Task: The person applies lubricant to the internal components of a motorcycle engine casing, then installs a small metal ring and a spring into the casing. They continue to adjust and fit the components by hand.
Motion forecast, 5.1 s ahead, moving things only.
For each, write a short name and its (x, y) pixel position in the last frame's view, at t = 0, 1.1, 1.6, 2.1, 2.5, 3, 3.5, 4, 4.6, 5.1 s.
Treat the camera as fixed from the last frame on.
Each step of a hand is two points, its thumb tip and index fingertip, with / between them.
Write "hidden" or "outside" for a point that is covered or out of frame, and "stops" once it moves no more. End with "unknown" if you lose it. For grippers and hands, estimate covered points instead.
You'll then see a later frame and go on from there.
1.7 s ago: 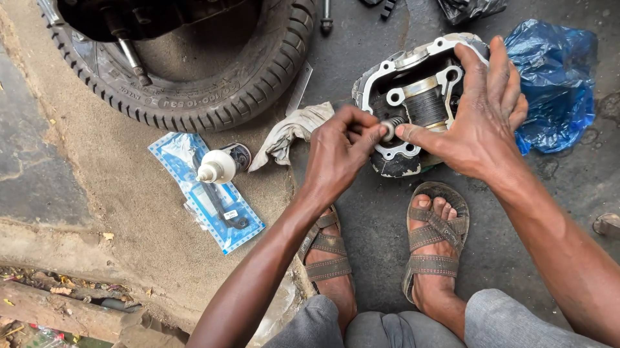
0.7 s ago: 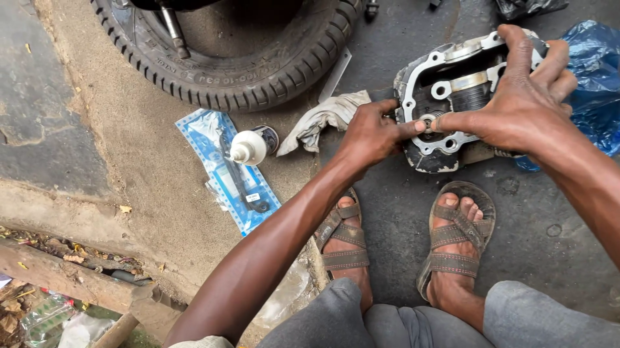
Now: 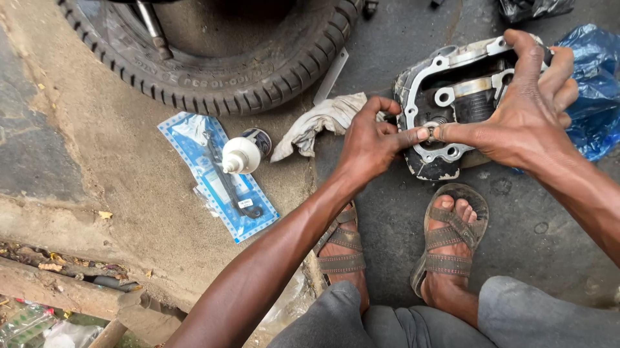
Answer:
open metal engine casing (cylinder head): (465, 102) (467, 107) (467, 105) (463, 103) (467, 105) (478, 100) (490, 110) (492, 107) (501, 98) (497, 94)
large coil spring with metal retainer ring: (432, 131) (429, 132) (434, 131) (434, 133) (431, 131) (431, 133) (440, 134) (448, 138) (463, 134) (458, 127)
left hand: (426, 133)/(399, 113) (425, 141)/(395, 111) (430, 136)/(400, 117) (434, 137)/(402, 120) (424, 142)/(396, 124) (430, 136)/(414, 140) (440, 134)/(420, 135) (440, 135)/(424, 140) (442, 138)/(421, 138) (454, 143)/(428, 133)
right hand: (440, 137)/(518, 39) (439, 132)/(518, 37) (449, 135)/(518, 40) (448, 141)/(519, 43) (429, 142)/(505, 39) (445, 134)/(510, 28) (450, 132)/(587, 54) (478, 131)/(506, 36) (477, 122)/(512, 28) (477, 131)/(502, 38)

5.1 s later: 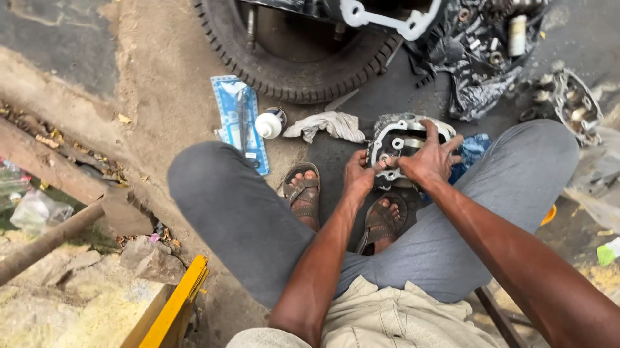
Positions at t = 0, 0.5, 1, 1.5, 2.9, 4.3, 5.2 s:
large coil spring with metal retainer ring: (387, 159) (387, 162) (384, 163) (386, 161) (386, 153) (385, 152) (387, 142)
left hand: (382, 167)/(372, 156) (383, 162)/(372, 157) (381, 166)/(369, 162) (383, 164)/(371, 158) (379, 156)/(374, 148) (381, 164)/(385, 153) (372, 150)/(370, 144)
right hand: (391, 166)/(422, 124) (388, 165)/(422, 120) (387, 166)/(426, 121) (388, 166)/(424, 120) (396, 158)/(435, 114) (382, 161)/(386, 139) (383, 152)/(386, 136)

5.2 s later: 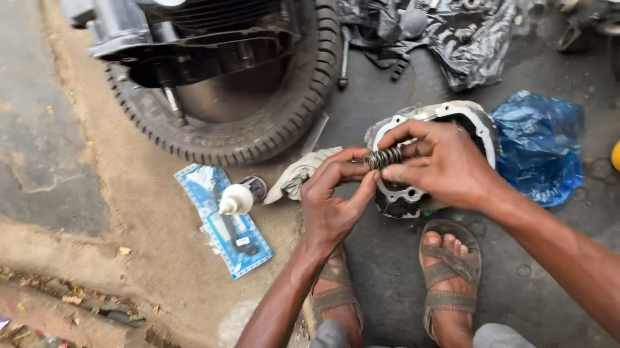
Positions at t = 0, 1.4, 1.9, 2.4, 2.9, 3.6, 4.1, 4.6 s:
open metal engine casing (cylinder head): (431, 155) (431, 148) (449, 159) (454, 151) (457, 167) (453, 166) (458, 166) (461, 158)
large coil spring with metal retainer ring: (384, 158) (546, 175) stops
dirty white rag: (298, 174) (298, 174) (298, 174) (298, 174) (298, 174) (353, 170) (345, 168) (345, 168)
short silver metal cylinder: outside outside outside outside outside outside outside (439, 52)
left hand: (368, 177)/(361, 171) (404, 174)/(397, 171) (419, 177)/(419, 172) (416, 181)/(411, 171) (409, 178)/(402, 171) (351, 163)/(335, 137) unknown
right hand: (386, 175)/(381, 151) (394, 212)/(405, 137) (409, 208)/(434, 139) (410, 206)/(437, 134) (409, 210)/(436, 138) (437, 184)/(454, 146) (438, 181)/(457, 146) (440, 177)/(458, 141)

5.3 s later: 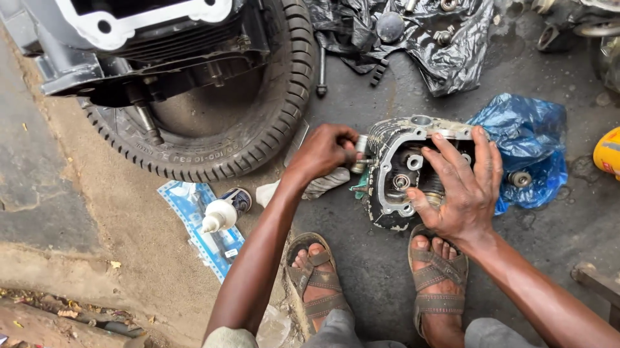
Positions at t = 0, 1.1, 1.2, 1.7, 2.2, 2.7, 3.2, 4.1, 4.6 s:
large coil spring with metal retainer ring: (520, 180) (520, 180) (520, 180) (531, 177) (538, 187) (506, 234) (524, 259) (491, 262) (481, 251)
thin inner coil spring: hidden hidden hidden hidden hidden hidden (476, 242) (410, 188) (404, 186)
left hand: (358, 155)/(360, 144) (326, 199)/(318, 170) (333, 192)/(325, 162) (370, 196)/(363, 166) (380, 196)/(372, 165) (455, 216)/(467, 202) (463, 253)/(478, 221) (402, 202)/(408, 184) (405, 205)/(395, 190)
right hand: (406, 189)/(425, 154) (550, 189)/(564, 177) (540, 194)/(556, 176) (515, 183)/(528, 175) (523, 191)/(541, 181) (494, 243)/(513, 218) (502, 267)/(521, 237) (482, 269)/(492, 242) (472, 262)/(482, 235)

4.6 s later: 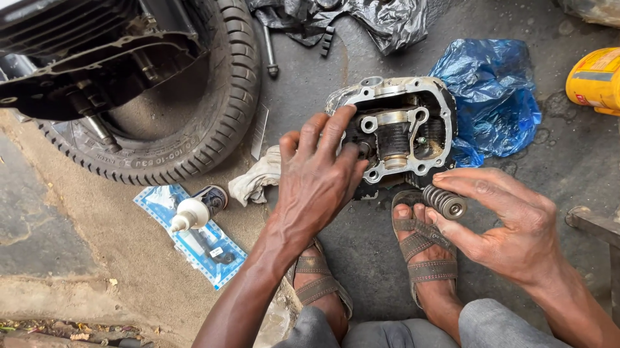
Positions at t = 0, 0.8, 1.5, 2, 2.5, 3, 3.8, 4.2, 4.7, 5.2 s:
large coil spring with metal retainer ring: (444, 202) (384, 223) (345, 164) (353, 154) (358, 153) (357, 153) stops
left hand: (362, 168)/(350, 154) (382, 253)/(381, 232) (353, 179)/(343, 170) (358, 182)/(348, 161) (346, 159)/(316, 134) (353, 156)/(320, 135) (353, 156)/(323, 123) (355, 155)/(323, 125) (351, 160)/(324, 125) (356, 160)/(323, 124)
right hand: (438, 215)/(442, 185) (394, 238)/(387, 207) (360, 173)/(356, 149) (378, 167)/(378, 137) (375, 158)/(420, 70) (369, 159)/(396, 78) (368, 154)/(394, 105) (371, 157)/(392, 111) (366, 156)/(394, 97) (369, 156)/(392, 103)

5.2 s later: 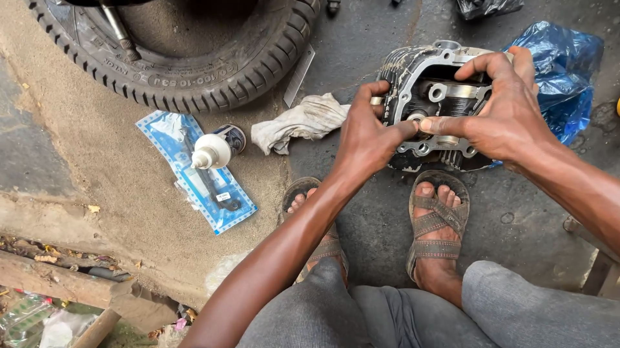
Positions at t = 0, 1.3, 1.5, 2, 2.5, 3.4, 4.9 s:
dirty white rag: (297, 122) (332, 97) (287, 99) hidden outside outside outside
left hand: (416, 129)/(382, 83) (331, 119)/(330, 69) unknown
right hand: (426, 129)/(463, 77) outside outside/(601, 139) unknown

